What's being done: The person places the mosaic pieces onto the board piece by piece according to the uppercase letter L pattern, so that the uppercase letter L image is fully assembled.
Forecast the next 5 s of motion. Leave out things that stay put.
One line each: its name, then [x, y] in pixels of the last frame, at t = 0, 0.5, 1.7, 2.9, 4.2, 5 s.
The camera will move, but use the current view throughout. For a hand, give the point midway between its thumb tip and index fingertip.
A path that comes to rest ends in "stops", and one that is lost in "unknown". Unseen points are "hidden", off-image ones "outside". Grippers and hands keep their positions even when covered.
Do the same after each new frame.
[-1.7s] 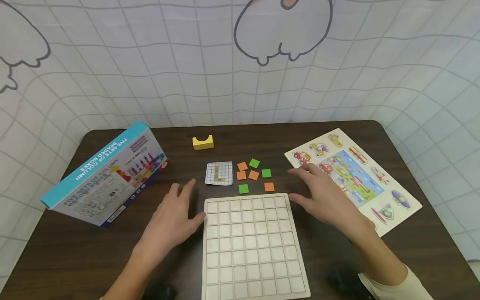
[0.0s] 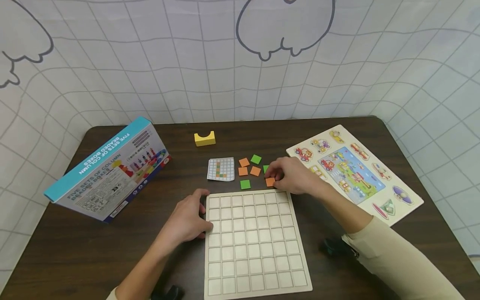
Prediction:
orange square mosaic tile: [271, 182] [270, 181] [262, 185] [245, 205] [241, 210] [241, 211]
right hand: [270, 180] [267, 181] [261, 187] [244, 206] stops

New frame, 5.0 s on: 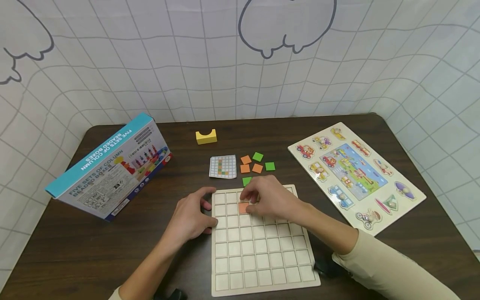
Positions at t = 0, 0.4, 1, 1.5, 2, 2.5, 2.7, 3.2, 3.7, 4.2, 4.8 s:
right hand: [244, 203] [248, 194] [258, 182] [268, 168] [268, 166] [266, 166] [266, 167] [267, 166] [266, 168] [265, 170] [263, 172]

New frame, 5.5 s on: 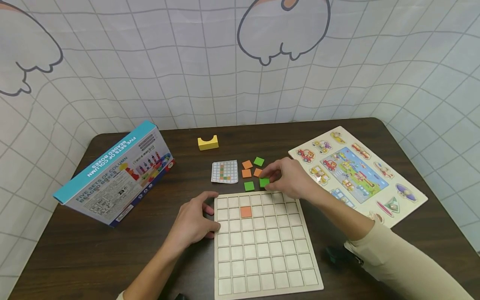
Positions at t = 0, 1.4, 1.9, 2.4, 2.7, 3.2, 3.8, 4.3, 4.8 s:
green square mosaic tile: [264, 182] [258, 196] [255, 204] [251, 214] [249, 220] [248, 224] stops
right hand: [261, 181] [256, 196] [253, 204] [250, 213] [249, 219] stops

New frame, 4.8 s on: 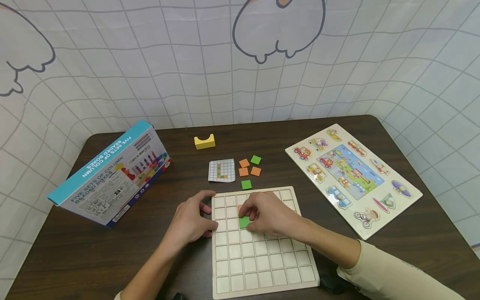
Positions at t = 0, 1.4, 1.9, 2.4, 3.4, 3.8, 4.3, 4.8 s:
right hand: [244, 220] [246, 205] [251, 191] [254, 183] [255, 172] stops

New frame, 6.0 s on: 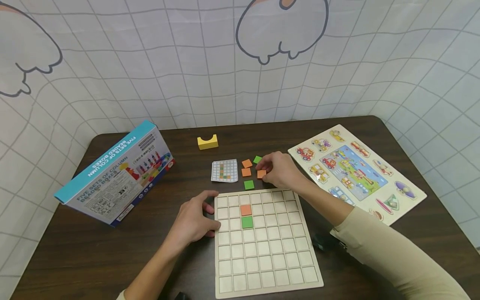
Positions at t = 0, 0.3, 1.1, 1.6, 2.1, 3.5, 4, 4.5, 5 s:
orange square mosaic tile: [262, 174] [262, 174] [261, 177] [261, 179] [260, 182] [258, 196] [258, 204] [256, 215] [253, 225]
right hand: [259, 174] [259, 174] [258, 176] [258, 178] [258, 182] [255, 196] [255, 204] [253, 214] [252, 223]

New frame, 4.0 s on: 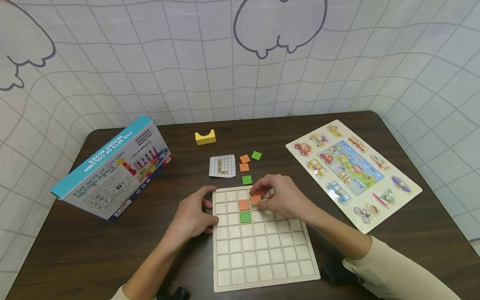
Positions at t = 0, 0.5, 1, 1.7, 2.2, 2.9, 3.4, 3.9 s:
orange square mosaic tile: [256, 199] [254, 210] [251, 220] [249, 227] stops
right hand: [253, 199] [251, 209] [250, 218] [248, 226] stops

